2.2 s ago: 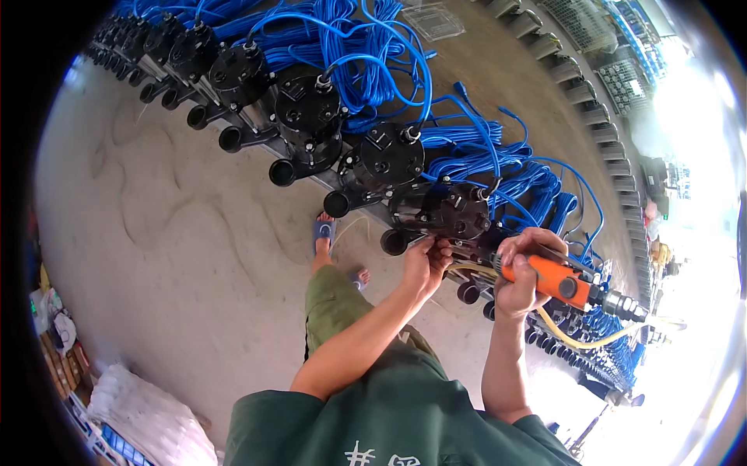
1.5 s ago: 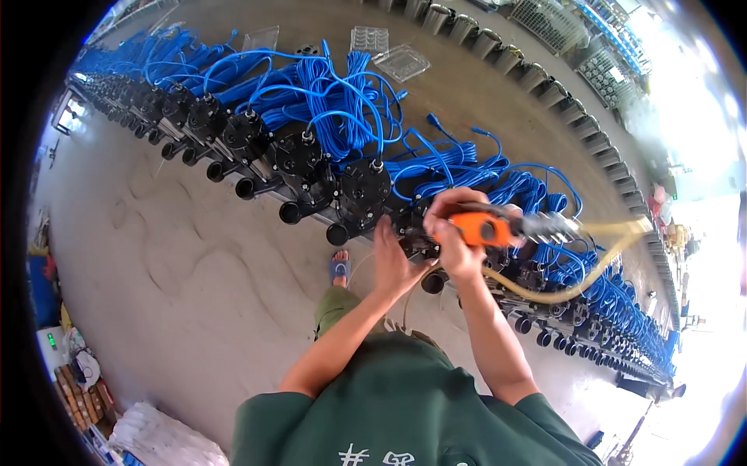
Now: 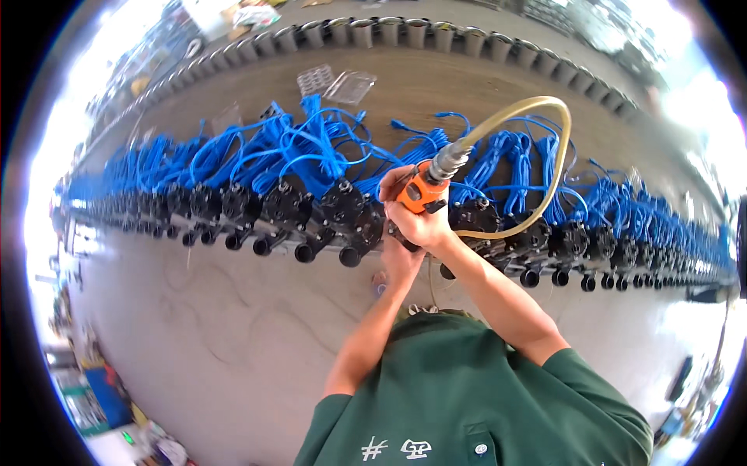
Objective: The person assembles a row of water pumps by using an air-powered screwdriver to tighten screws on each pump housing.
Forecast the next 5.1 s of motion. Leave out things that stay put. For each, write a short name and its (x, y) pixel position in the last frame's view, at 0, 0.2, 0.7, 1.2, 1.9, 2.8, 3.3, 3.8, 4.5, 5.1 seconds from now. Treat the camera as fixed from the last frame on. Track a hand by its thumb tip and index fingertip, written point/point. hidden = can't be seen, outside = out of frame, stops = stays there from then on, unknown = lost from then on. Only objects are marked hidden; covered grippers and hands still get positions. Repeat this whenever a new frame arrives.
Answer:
orange pneumatic screwdriver with yellow air hose: (423, 191) (401, 199) (420, 197) (413, 155) (479, 204) (672, 305) (584, 288) (656, 328) (532, 225) (486, 209)
left hand: (426, 238)/(403, 223) (428, 242)/(392, 219) (438, 241)/(398, 209) (437, 244)/(399, 207) (431, 239)/(393, 207) (463, 265)/(441, 232) (664, 271)/(644, 289) (588, 323)/(602, 314) (445, 251)/(444, 248) (441, 250)/(441, 246)
right hand: (392, 203)/(386, 187) (378, 214)/(371, 197) (396, 211)/(387, 192) (388, 169)/(386, 152) (442, 210)/(441, 186) (634, 289)/(648, 253) (572, 280)/(585, 267) (643, 296)/(653, 283) (493, 226)/(489, 205) (456, 220)/(450, 197)

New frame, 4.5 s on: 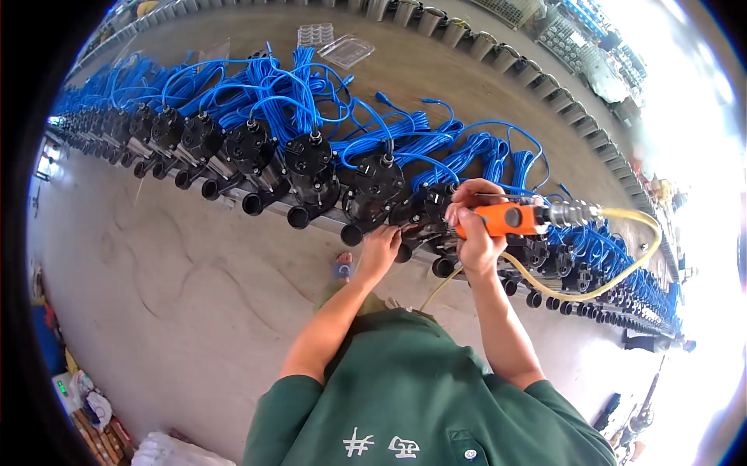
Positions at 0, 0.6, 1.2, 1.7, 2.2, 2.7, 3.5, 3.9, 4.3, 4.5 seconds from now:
orange pneumatic screwdriver with yellow air hose: (504, 219) (457, 194) (505, 222) (530, 242) (523, 202) (519, 209) (475, 180) (543, 172) (604, 243) (564, 253)
left hand: (398, 234)/(397, 230) (394, 232)/(395, 228) (468, 119)/(465, 112) (424, 214)/(424, 215) (424, 215)/(425, 217) (411, 210)/(419, 214) (401, 216)/(404, 214) (438, 169)/(435, 165) (457, 173)/(459, 174) (425, 245)/(435, 245)
right hand: (463, 210)/(464, 188) (423, 198)/(423, 173) (473, 204)/(477, 189) (493, 219)/(510, 214) (493, 190)/(508, 182) (488, 195)/(502, 186) (448, 168)/(454, 157) (496, 164)/(518, 149) (572, 230)/(590, 205) (528, 241)/(537, 225)

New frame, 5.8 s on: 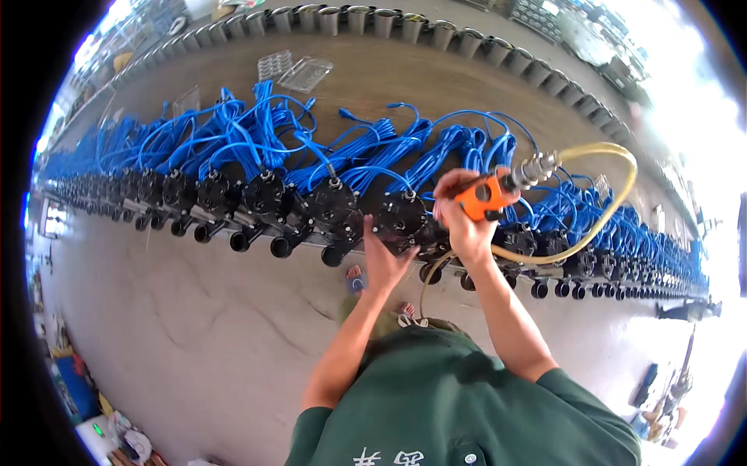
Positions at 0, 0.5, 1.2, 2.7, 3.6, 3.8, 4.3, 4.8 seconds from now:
orange pneumatic screwdriver with yellow air hose: (486, 196) (452, 165) (407, 193) (415, 193) (465, 237) (462, 217) (553, 262) (622, 289)
left hand: (414, 249)/(369, 219) (403, 245)/(372, 217) (416, 243)/(376, 214) (420, 246)/(390, 207) (408, 243)/(375, 210) (411, 242)/(376, 211) (403, 240)/(377, 217) (422, 255)/(418, 253)
right hand: (442, 202)/(444, 188) (426, 170)/(429, 168) (377, 207)/(371, 194) (382, 204)/(378, 188) (422, 241)/(423, 222) (424, 223)/(427, 204) (507, 236)/(514, 218) (587, 272)/(598, 245)

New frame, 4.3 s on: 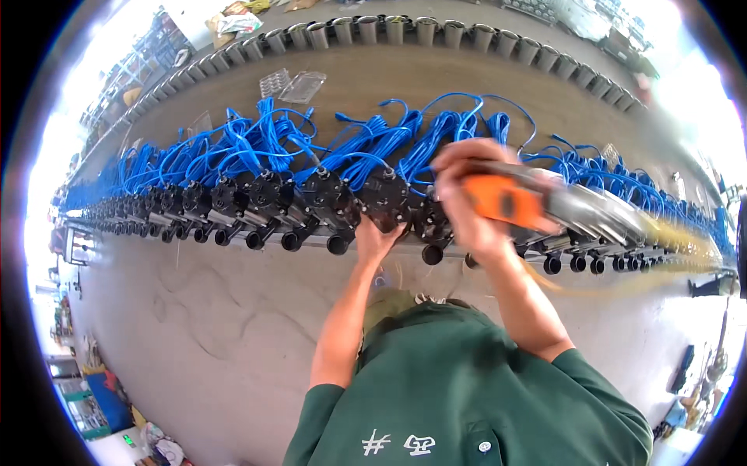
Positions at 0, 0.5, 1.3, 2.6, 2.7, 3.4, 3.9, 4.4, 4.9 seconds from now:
orange pneumatic screwdriver with yellow air hose: (507, 200) (607, 227) (458, 188) (546, 180) (535, 172) (513, 175) (495, 146) (472, 165) (474, 161)
left hand: (401, 224)/(374, 206) (424, 238)/(420, 237) (428, 237)/(427, 237) (446, 216)/(453, 220) (448, 217)/(451, 222) (453, 218)/(454, 218) (424, 218)/(423, 216) (427, 217)/(428, 215) (430, 213)/(432, 211)
right hand: (451, 181)/(450, 161) (559, 212)/(566, 182) (431, 195)/(428, 177) (512, 182)/(531, 169) (503, 175)/(521, 160) (486, 170)/(501, 164) (461, 160)/(475, 142) (442, 164)/(450, 155) (445, 160)/(454, 144)

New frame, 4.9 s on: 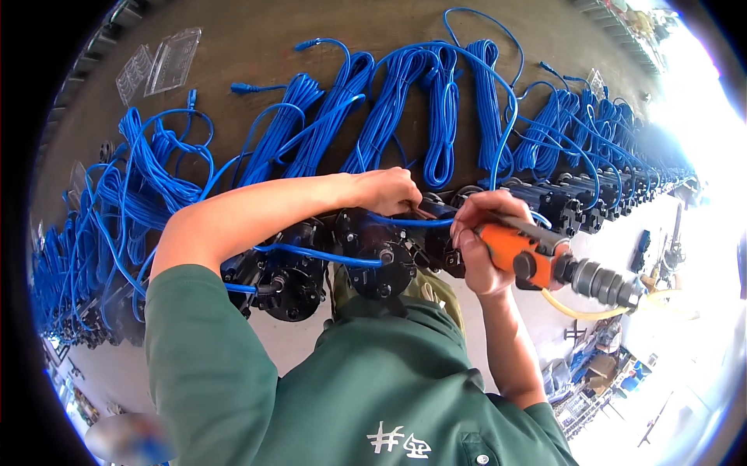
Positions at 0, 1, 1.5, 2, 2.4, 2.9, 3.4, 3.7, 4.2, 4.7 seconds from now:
orange pneumatic screwdriver with yellow air hose: (516, 254) (603, 348) (575, 316) (550, 296) (558, 308) (473, 272) (565, 197) (515, 188) (536, 235) (541, 269)
left hand: (408, 211)/(408, 206) (445, 245)/(454, 243) (442, 226)/(447, 223) (440, 225)/(445, 222) (447, 241)/(413, 236) (445, 227)/(400, 215) (433, 222)/(396, 223) (434, 224)/(400, 228) (430, 221)/(397, 221) (441, 227)/(392, 215)
right hand: (464, 230)/(478, 198) (573, 329)/(598, 310) (539, 307)/(547, 280) (508, 290)/(517, 273) (507, 305)/(512, 286) (437, 288)/(429, 281) (527, 219)/(529, 208) (489, 211)/(492, 199) (507, 250)/(511, 236) (499, 279)/(500, 260)

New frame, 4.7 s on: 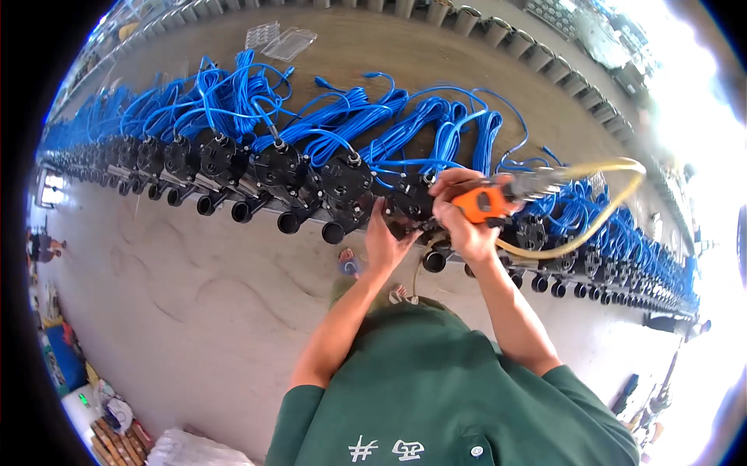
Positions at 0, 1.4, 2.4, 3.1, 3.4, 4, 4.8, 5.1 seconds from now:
orange pneumatic screwdriver with yellow air hose: (484, 202) (677, 320) (557, 234) (616, 278) (591, 254) (546, 224) (580, 206) (555, 196)
left hand: (418, 230)/(381, 196) (425, 243)/(423, 235) (431, 243)/(431, 238) (456, 221)/(458, 225) (453, 224)/(458, 225) (460, 228)/(458, 227) (434, 218)/(437, 217) (434, 219)/(433, 218)
right hand: (445, 205)/(445, 176) (668, 299)/(690, 269) (515, 227)/(517, 206) (586, 264)/(599, 267) (555, 235)/(574, 229) (516, 203)/(529, 194) (544, 196)/(558, 192) (513, 188)/(526, 172)

